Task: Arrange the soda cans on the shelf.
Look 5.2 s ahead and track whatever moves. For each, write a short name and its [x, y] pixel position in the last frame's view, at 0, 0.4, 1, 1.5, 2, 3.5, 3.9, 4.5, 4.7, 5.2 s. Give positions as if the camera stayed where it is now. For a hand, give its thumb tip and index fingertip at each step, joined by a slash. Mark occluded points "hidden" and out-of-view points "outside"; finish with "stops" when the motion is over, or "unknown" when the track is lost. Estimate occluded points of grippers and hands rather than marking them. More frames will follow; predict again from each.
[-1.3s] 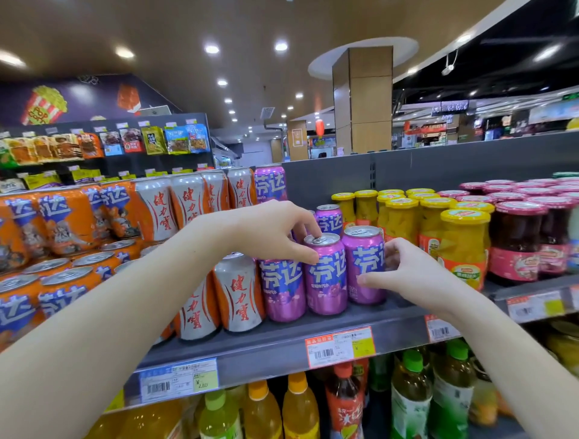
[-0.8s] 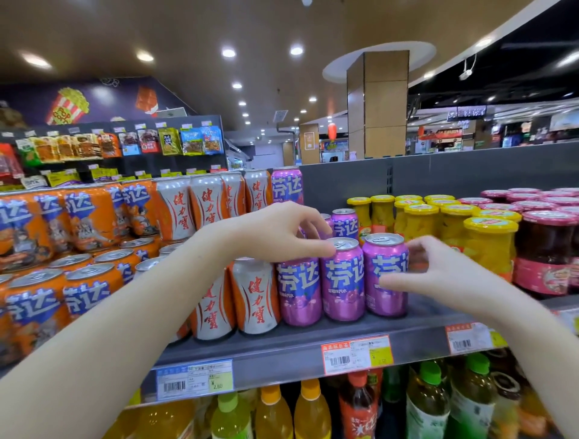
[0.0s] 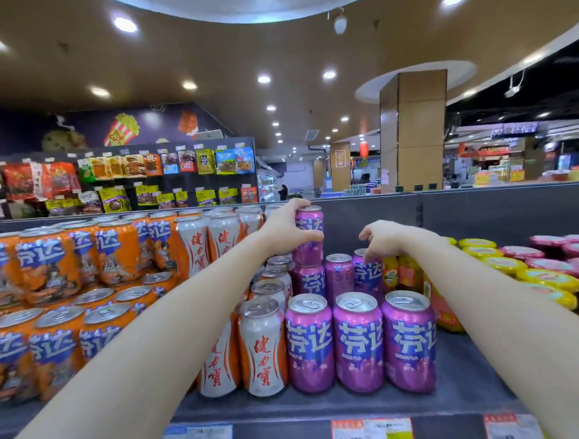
purple Fanta can: [308, 235] [306, 225] [312, 274] [305, 289] stops
purple Fanta can: [367, 272] [375, 278] [358, 281] [343, 286] stops
purple Fanta can: [339, 276] [339, 276] [339, 276] [339, 276] [339, 276] [384, 286] stops
purple Fanta can: [310, 281] [310, 281] [310, 281] [310, 281] [310, 281] hidden [325, 263] [337, 254] [344, 254] [353, 251]
left hand: [322, 234]/[310, 203] [323, 222]/[305, 190] [331, 283]/[328, 250] [327, 280]/[321, 269] [309, 251]/[312, 247] [330, 269]/[321, 257] [343, 254]/[333, 242] [327, 249]/[321, 235] [320, 285]/[327, 271] [320, 292]/[318, 268]
right hand: [361, 259]/[361, 237] [369, 276]/[378, 264] [355, 286]/[349, 269] [342, 290]/[334, 275] [341, 257]/[338, 249] [372, 285]/[384, 280] [363, 264]/[374, 259] [325, 261]/[344, 247] [333, 260]/[350, 242] [343, 248]/[358, 230]

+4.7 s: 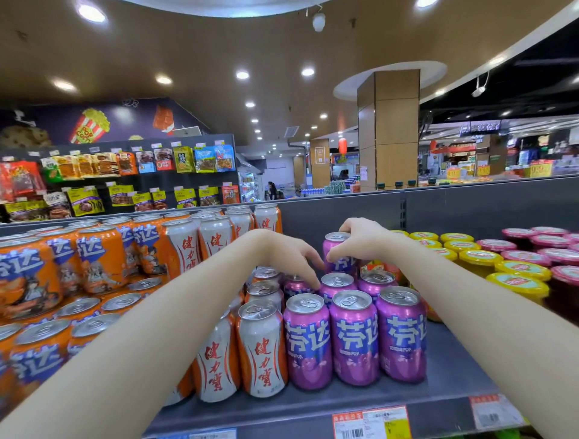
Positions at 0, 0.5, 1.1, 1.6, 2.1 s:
purple Fanta can: [340, 253] [350, 249] [329, 259] [321, 265] [305, 268]
left hand: [315, 284]/[320, 269] [316, 290]/[311, 266] [318, 284]/[312, 264] [317, 289]/[307, 260] [275, 246]/[280, 241]
right hand: [326, 259]/[340, 240] [336, 247]/[349, 229] [315, 260]/[328, 249] [307, 271]/[324, 260] [297, 277]/[316, 270]

